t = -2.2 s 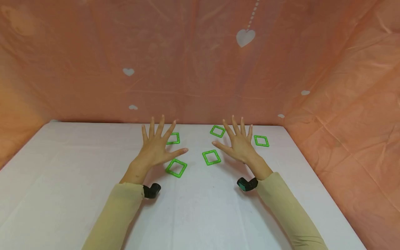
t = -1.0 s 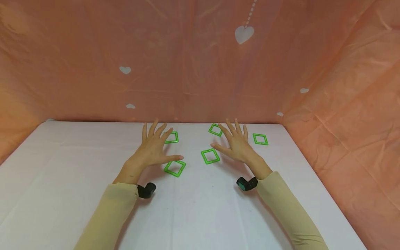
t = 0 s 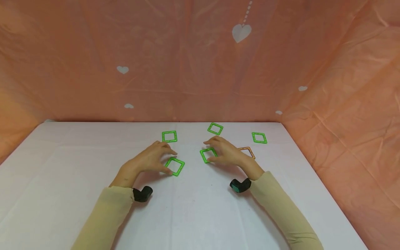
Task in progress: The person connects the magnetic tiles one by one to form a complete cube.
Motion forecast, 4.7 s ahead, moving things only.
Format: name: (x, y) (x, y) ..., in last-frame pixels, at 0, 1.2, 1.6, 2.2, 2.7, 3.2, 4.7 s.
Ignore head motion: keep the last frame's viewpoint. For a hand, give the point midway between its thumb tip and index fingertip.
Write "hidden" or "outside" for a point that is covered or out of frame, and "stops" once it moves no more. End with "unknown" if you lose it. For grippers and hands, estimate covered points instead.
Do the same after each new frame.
green square magnetic tile: (174, 166) (180, 165) (184, 164) (188, 161) (189, 160) stops
left hand: (171, 165) (174, 165) (178, 164) (182, 162) stops

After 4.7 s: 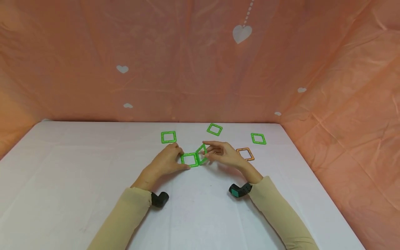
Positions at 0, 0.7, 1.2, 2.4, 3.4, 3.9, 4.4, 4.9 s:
green square magnetic tile: (201, 155) (200, 153) (198, 151) (193, 149) stops
left hand: (184, 163) (183, 164) (180, 165) (185, 157) stops
right hand: (203, 150) (202, 150) (202, 148) (197, 143) (203, 140) (213, 130) stops

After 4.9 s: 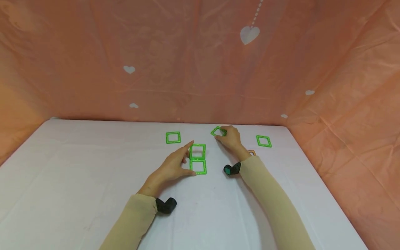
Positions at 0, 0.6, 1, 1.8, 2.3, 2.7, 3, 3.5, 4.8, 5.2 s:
green square magnetic tile: (219, 132) (221, 137) (221, 142) (220, 148) (218, 152) (217, 156) (216, 160) (213, 163) (208, 161) (207, 161)
right hand: (216, 132) (218, 136) (218, 140) (218, 144) (218, 148) (216, 154) (216, 158) (213, 162) (205, 160) (205, 158)

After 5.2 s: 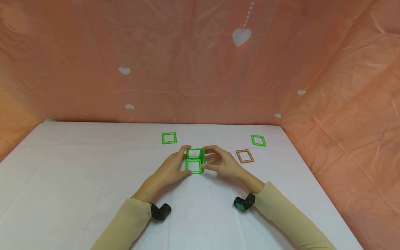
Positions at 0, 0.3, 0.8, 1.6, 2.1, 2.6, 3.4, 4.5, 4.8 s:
green square magnetic tile: (202, 160) (203, 159) (202, 156) (202, 154) (200, 153) (197, 152) stops
left hand: (189, 159) (188, 157) (185, 155) (184, 155) (185, 152) stops
right hand: (200, 157) (201, 155) (202, 154) (203, 152) (202, 149) (200, 148) (198, 149) (225, 151) (231, 152)

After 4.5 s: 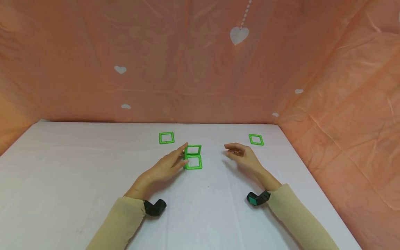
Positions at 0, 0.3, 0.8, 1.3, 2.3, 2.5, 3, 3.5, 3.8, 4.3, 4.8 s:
orange and blue square magnetic tile: (242, 155) (242, 155) (242, 155) (243, 155) (235, 154) (233, 154) (228, 152) (223, 150) (220, 150) (215, 151) (209, 154)
right hand: (223, 150) (229, 151) (234, 154) (235, 157) (230, 152) (229, 151) (224, 149) (222, 147) (220, 147) (215, 149) (210, 152)

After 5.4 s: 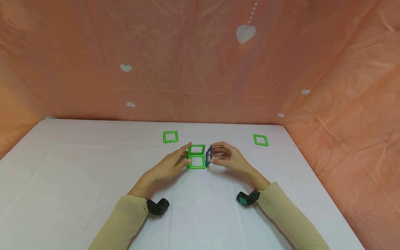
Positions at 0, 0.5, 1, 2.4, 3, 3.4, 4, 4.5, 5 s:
green square magnetic tile: (189, 156) (189, 156) (189, 156) (190, 158) (192, 160) (194, 161) stops
green square magnetic tile: (197, 149) (197, 150) (197, 150) (195, 148) (193, 150) (192, 151) (189, 152) (189, 154) (187, 155)
orange and blue square magnetic tile: (209, 156) (207, 156) (206, 156) (206, 153) (205, 151) (203, 150) (200, 148) (197, 148) (195, 149)
right hand: (209, 154) (207, 153) (205, 153) (206, 153) (206, 150) (206, 150) (201, 150) (200, 150) (197, 150)

